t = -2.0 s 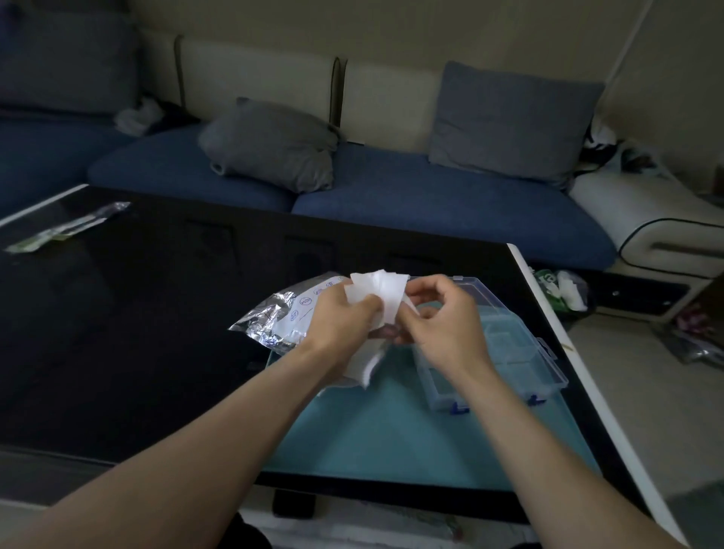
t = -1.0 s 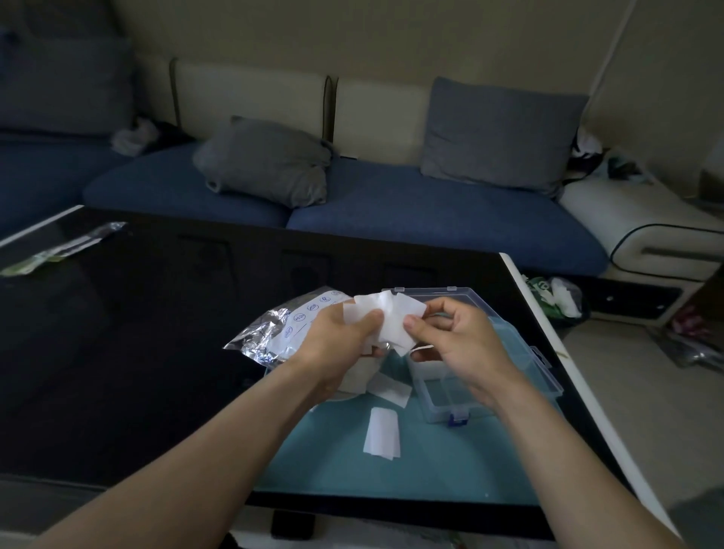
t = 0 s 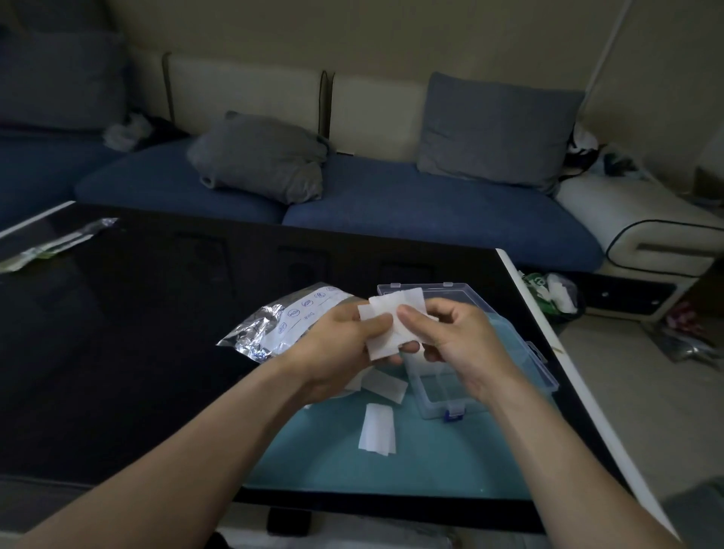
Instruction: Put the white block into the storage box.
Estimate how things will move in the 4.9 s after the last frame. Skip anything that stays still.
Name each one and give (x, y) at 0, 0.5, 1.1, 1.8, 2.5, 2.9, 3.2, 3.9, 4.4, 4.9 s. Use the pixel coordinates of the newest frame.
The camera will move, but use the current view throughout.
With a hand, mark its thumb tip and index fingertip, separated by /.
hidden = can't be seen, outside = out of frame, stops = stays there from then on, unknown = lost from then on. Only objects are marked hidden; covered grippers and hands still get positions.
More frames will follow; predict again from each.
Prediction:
stack of white pads: (395, 321) (415, 299) (418, 313) (389, 317) (401, 316) (388, 324) (377, 322) (376, 321) (379, 328) (381, 337)
left hand: (392, 320)/(410, 317) (380, 316)/(378, 318) (356, 314)/(375, 322) (382, 293)/(404, 314) (349, 295)/(364, 310) (354, 301)/(369, 306) (358, 299)/(376, 299) (346, 306)/(361, 297) (361, 318)/(377, 321) (392, 358)/(415, 340)
right hand: (400, 308)/(397, 310) (425, 292)/(420, 296) (422, 306)/(419, 307) (392, 303)/(394, 306) (423, 306)/(430, 298) (404, 321)/(411, 313) (385, 314)/(392, 310) (388, 318)/(398, 307) (388, 310)/(393, 299) (378, 302)/(384, 303)

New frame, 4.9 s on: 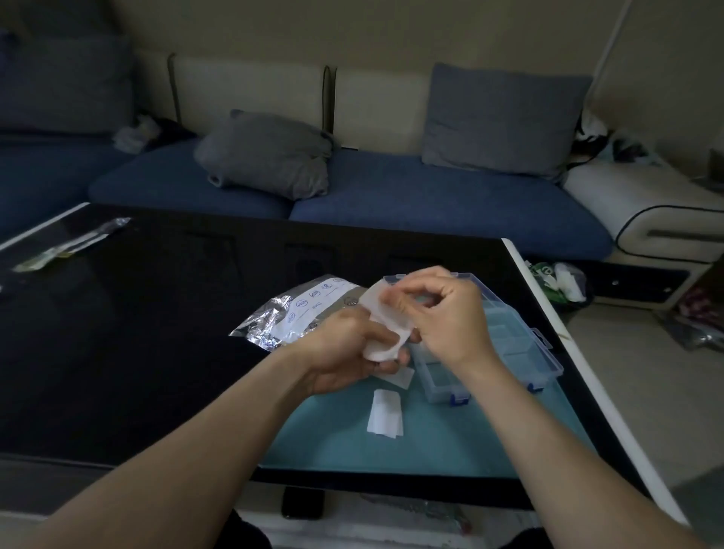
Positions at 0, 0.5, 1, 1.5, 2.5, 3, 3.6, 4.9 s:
stack of white pads: (386, 323) (376, 307) (355, 363) (356, 376) (402, 329) (402, 329) (404, 327) (392, 363)
thin stack of white pads: (386, 413) (386, 413) (381, 417) (405, 364) (431, 339) (416, 326) hidden hidden
single white pad: (397, 376) (397, 376) (403, 382) (409, 389) hidden hidden hidden hidden
left hand: (397, 344)/(419, 326) (390, 302)/(392, 311) (346, 348)/(356, 345) (351, 349)/(360, 356) (384, 317)/(394, 305) (392, 325)/(399, 315) (386, 301)/(407, 320) (419, 343)/(435, 346)
right hand: (382, 289)/(388, 290) (390, 308)/(392, 306) (380, 395)/(379, 374) (385, 386)/(406, 363) (423, 342)/(427, 338) (403, 336)/(426, 316) (400, 332)/(410, 336) (376, 385)/(363, 312)

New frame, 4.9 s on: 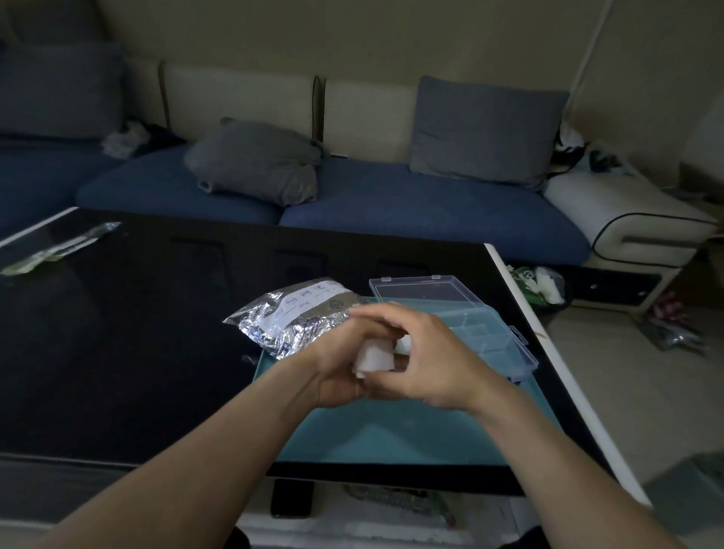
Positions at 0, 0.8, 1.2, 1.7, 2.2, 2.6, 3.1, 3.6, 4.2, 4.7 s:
stack of white pads: (376, 355) (406, 347) (448, 293) (408, 324) (402, 332) (401, 338) (396, 333) stops
silver foil bag: (296, 318) (296, 318) (296, 318) (296, 318) (296, 318) (312, 324) (308, 324) (301, 331) stops
left hand: (402, 339)/(416, 341) (426, 390)/(440, 375) (419, 376)/(422, 378) (394, 356)/(394, 354) (386, 315)/(391, 321) (349, 338)/(352, 310) (307, 292)/(312, 299) (302, 287)/(304, 305) (308, 291)/(313, 306) (321, 295)/(319, 312)
right hand: (361, 377)/(349, 309) (415, 354)/(400, 330) (455, 290)/(450, 281) (423, 319)/(427, 303) (407, 327)/(401, 321) (395, 339)/(394, 325) (323, 355)/(331, 303) (322, 332)/(339, 296) (333, 335)/(334, 324) (342, 322)/(333, 325)

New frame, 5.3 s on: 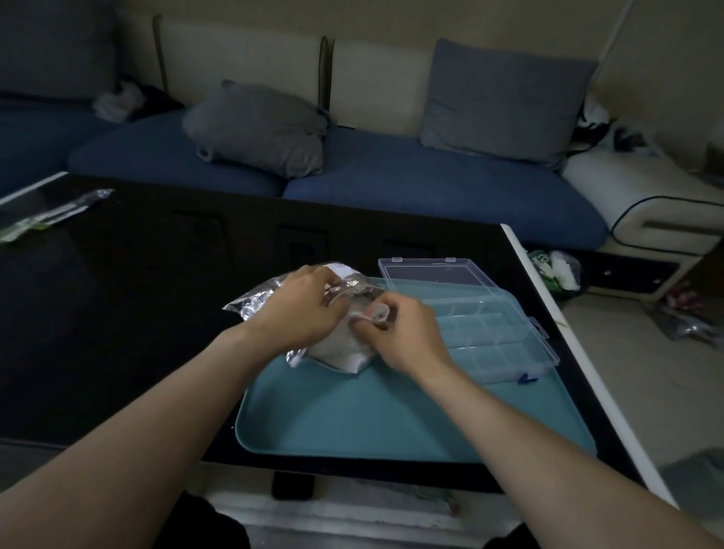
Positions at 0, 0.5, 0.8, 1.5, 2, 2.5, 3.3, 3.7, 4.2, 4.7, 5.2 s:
silver foil bag: (315, 315) (306, 313) (300, 313) (278, 304) stops
stack of white pads: (373, 314) (349, 334) (377, 326) (393, 296) (379, 295) (397, 314) (388, 302) (388, 310) (371, 286) (396, 286) (356, 276)
left hand: (345, 301)/(340, 285) (335, 312)/(339, 293) (321, 318)/(334, 290) (390, 283)/(384, 278) (374, 288)/(370, 271) (385, 311)/(387, 288) (368, 282)/(384, 285) (387, 277)/(401, 302) (359, 249)/(373, 252) (386, 257)/(409, 270) (369, 266)/(383, 262)
right hand: (355, 323)/(370, 323) (333, 339)/(337, 324) (369, 322)/(354, 320) (388, 299)/(389, 289) (389, 309)/(402, 292) (411, 273)/(415, 289) (402, 286)/(414, 304) (374, 292)/(405, 299) (432, 270)/(418, 268) (393, 264)/(389, 285) (373, 311)/(389, 258)

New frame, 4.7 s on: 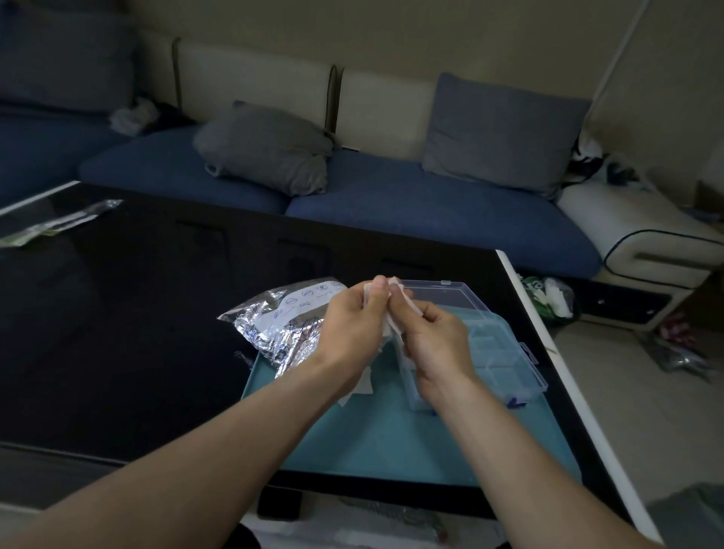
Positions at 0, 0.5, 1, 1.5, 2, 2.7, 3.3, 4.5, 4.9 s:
stack of white pads: (390, 306) (353, 295) (393, 326) (445, 311) (437, 335) hidden hidden hidden hidden
left hand: (382, 278)/(404, 291) (366, 285)/(380, 283) (424, 354)/(435, 342) (416, 360)/(414, 356) (420, 371)/(414, 348) (417, 361)/(412, 346) (366, 321)/(382, 303) (325, 296)/(328, 303) (332, 305)/(333, 308)
right hand: (389, 285)/(384, 305) (368, 329)/(385, 279) (374, 374)/(373, 301) (453, 309)/(451, 298) (447, 330)/(445, 307) (417, 327)/(423, 325) (405, 344)/(397, 328) (338, 347)/(332, 315) (352, 347)/(351, 343)

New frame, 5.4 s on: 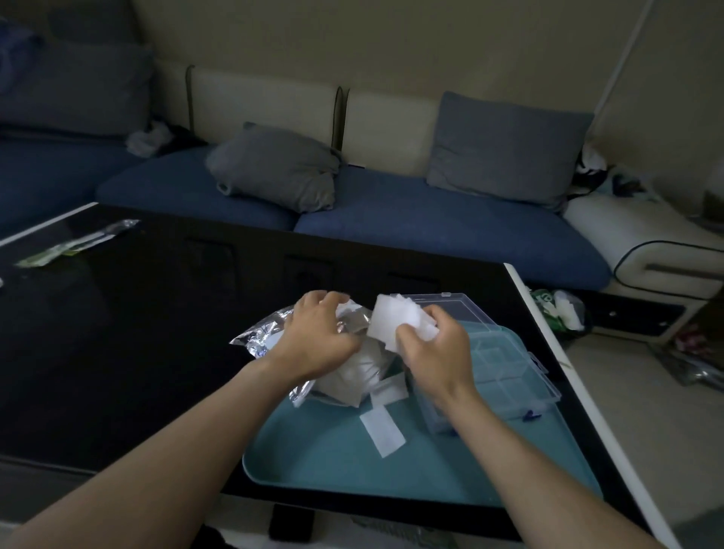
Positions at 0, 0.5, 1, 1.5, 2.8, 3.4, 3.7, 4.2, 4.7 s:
silver foil bag: (303, 345) (302, 331) stops
stack of white pads: (400, 321) (402, 319) (394, 310) (391, 317) (391, 316) (397, 332) (399, 330) (410, 317) (386, 331)
left hand: (362, 338)/(349, 300) (392, 311)/(401, 314) (384, 314)/(394, 314) (390, 316)/(398, 319) (389, 308)/(385, 313) (400, 320)/(417, 322) (387, 302)/(417, 321) (389, 319)/(398, 321) (394, 312)/(408, 326)
right hand: (400, 330)/(406, 333) (390, 325)/(398, 322) (403, 313)/(425, 296) (424, 311)/(420, 307) (420, 308)/(424, 305) (399, 315)/(422, 305) (406, 310)/(416, 307) (433, 295)/(437, 295) (396, 320)/(391, 311)

